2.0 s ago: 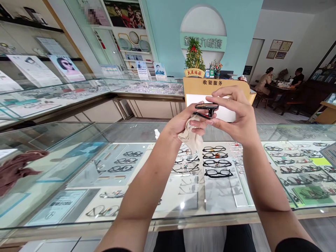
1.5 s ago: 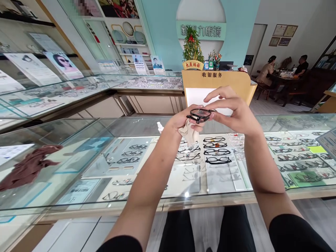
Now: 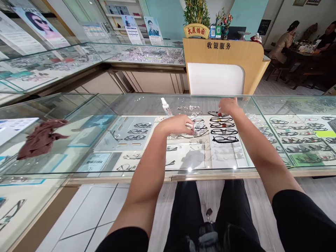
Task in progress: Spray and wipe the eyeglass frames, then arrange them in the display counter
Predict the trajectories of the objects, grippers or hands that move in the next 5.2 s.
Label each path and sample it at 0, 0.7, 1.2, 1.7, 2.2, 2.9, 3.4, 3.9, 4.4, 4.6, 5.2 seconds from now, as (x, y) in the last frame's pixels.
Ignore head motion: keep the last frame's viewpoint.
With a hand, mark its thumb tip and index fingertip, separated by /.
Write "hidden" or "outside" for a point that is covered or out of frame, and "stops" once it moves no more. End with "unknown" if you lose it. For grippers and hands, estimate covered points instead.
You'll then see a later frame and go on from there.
black and silver browline eyeglasses: hidden (209, 107) (208, 107) (209, 109) (199, 103) (208, 108) (214, 105) (222, 102) (223, 101) (225, 100) (218, 100)
beige cleaning cloth: (189, 127) (198, 113) (197, 112) (199, 114) (192, 109) (196, 113) (197, 111) (196, 151) (201, 150) stops
small white spray bottle: (166, 107) (166, 107) (166, 107) (166, 107) (166, 107) (166, 107) (166, 107) (166, 107) (165, 106) (165, 105) (182, 105)
left hand: (194, 135)/(191, 135) (212, 111)/(206, 110) (209, 108)/(205, 110) (211, 112)/(208, 113) (203, 103)/(198, 106) (209, 110)/(205, 112) (207, 106)/(205, 110) (211, 151)/(210, 150) unknown
right hand: (223, 110)/(221, 109) (208, 111)/(212, 116) (228, 96)/(225, 99) (214, 106)/(225, 92) (222, 110)/(224, 97) (202, 118)/(202, 111) (208, 109)/(206, 110) (217, 103)/(214, 110) (219, 102)/(215, 109) (220, 101)/(216, 108) (215, 103)/(212, 111)

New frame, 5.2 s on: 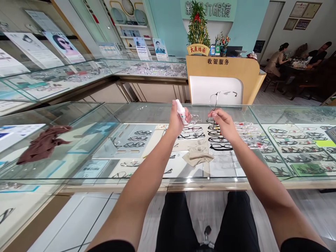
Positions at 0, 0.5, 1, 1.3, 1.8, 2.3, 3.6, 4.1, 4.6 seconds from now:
black and silver browline eyeglasses: (214, 109) (201, 117) (214, 109) (216, 110) (217, 109) (218, 108) (220, 107) (218, 109) (211, 111)
beige cleaning cloth: (198, 156) (198, 156) (198, 156) (198, 156) (198, 156) (198, 156) hidden (206, 123) (207, 131)
small white spray bottle: (182, 113) (191, 117) (196, 121) (185, 113) (168, 114) (167, 113) (169, 116) stops
left hand: (173, 96)/(183, 114) (190, 105)/(193, 124) (199, 113)/(196, 129) (184, 101)/(188, 116) (174, 118)/(171, 115) (168, 113)/(157, 106) unknown
right hand: (212, 111)/(209, 119) (202, 120)/(202, 128) (212, 111)/(209, 118) (213, 110)/(210, 117) (215, 109)/(214, 115) (216, 108)/(214, 115) (219, 105)/(216, 111) (215, 109)/(210, 113) (211, 113)/(203, 113)

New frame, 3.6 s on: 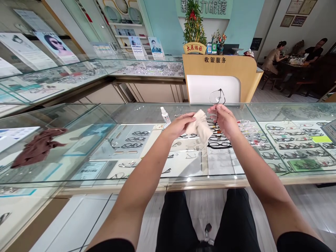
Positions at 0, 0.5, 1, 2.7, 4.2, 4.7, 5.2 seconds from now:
black and silver browline eyeglasses: (216, 105) (214, 108) (207, 109) (202, 110) (198, 119) (210, 103) (215, 102)
beige cleaning cloth: hidden (203, 122) (203, 129) hidden (194, 118) (187, 120) hidden
right hand: (215, 104)/(213, 110) (211, 107)/(207, 112) (207, 111)/(200, 111) (207, 113)/(209, 119) (194, 126)/(196, 129) (212, 109)/(214, 114) (218, 104)/(219, 110)

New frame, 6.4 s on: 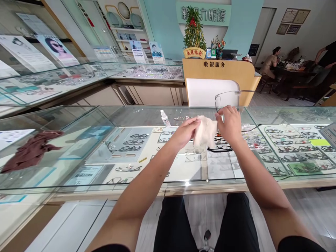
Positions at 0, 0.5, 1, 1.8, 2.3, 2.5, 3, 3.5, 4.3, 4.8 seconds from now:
black and silver browline eyeglasses: (219, 109) (216, 105) (205, 116) (204, 113) (205, 45) (203, 52) (202, 58) (206, 55) stops
beige cleaning cloth: (205, 132) (220, 166) stops
left hand: (204, 119)/(205, 122) (227, 161)/(232, 156) (208, 126)/(196, 104) (200, 115)/(183, 98) (196, 65)/(162, 29) (201, 68)/(166, 42) (197, 72)/(171, 47) (195, 70)/(172, 42) (190, 71)/(175, 50) (190, 72)/(176, 54)
right hand: (216, 113)/(215, 117) (220, 106)/(219, 113) (212, 116)/(214, 124) (212, 117)/(216, 103) (223, 64)/(237, 33) (222, 72)/(235, 44) (219, 75)/(229, 54) (225, 71)/(233, 52) (225, 68)/(233, 33) (226, 68)/(233, 37)

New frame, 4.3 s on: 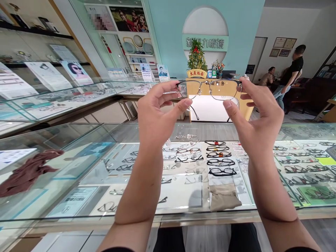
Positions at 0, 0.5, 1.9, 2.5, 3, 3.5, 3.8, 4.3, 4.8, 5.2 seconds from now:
black and silver browline eyeglasses: (207, 89) (207, 89) (206, 88) (207, 88) (204, 87) (199, 85) (200, 87) (206, 91) (209, 93) (205, 90)
left hand: (193, 101)/(180, 83) (192, 101)/(180, 86) (191, 100)/(179, 82) (192, 101)/(182, 81) (194, 101)/(169, 74) (196, 100)/(171, 73) (197, 101)/(164, 74) (201, 103)/(173, 73) (202, 104)/(171, 69) (198, 98)/(176, 68)
right hand: (226, 101)/(232, 74) (226, 101)/(232, 76) (224, 100)/(232, 76) (221, 103)/(232, 76) (225, 103)/(229, 79) (219, 104)/(230, 72) (229, 99)/(233, 75) (244, 94)/(233, 81) (245, 93)/(233, 83) (241, 93)/(230, 88)

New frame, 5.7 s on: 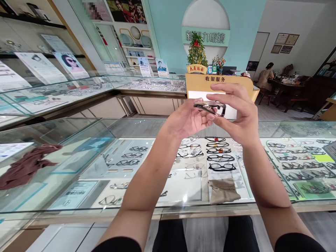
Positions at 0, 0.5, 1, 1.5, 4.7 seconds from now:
black and silver browline eyeglasses: (209, 108) (189, 123) (186, 161) (185, 163) hidden
thin dark-rimmed eyeglasses: hidden hidden hidden (189, 152) (212, 126)
left hand: (201, 89)/(210, 102) (200, 116)/(201, 121) (186, 139)/(186, 140) (189, 153)/(190, 152) unknown
right hand: (206, 116)/(202, 100) (197, 127)/(197, 128) (192, 157)/(192, 162) (192, 155)/(195, 158) (209, 126)/(212, 130)

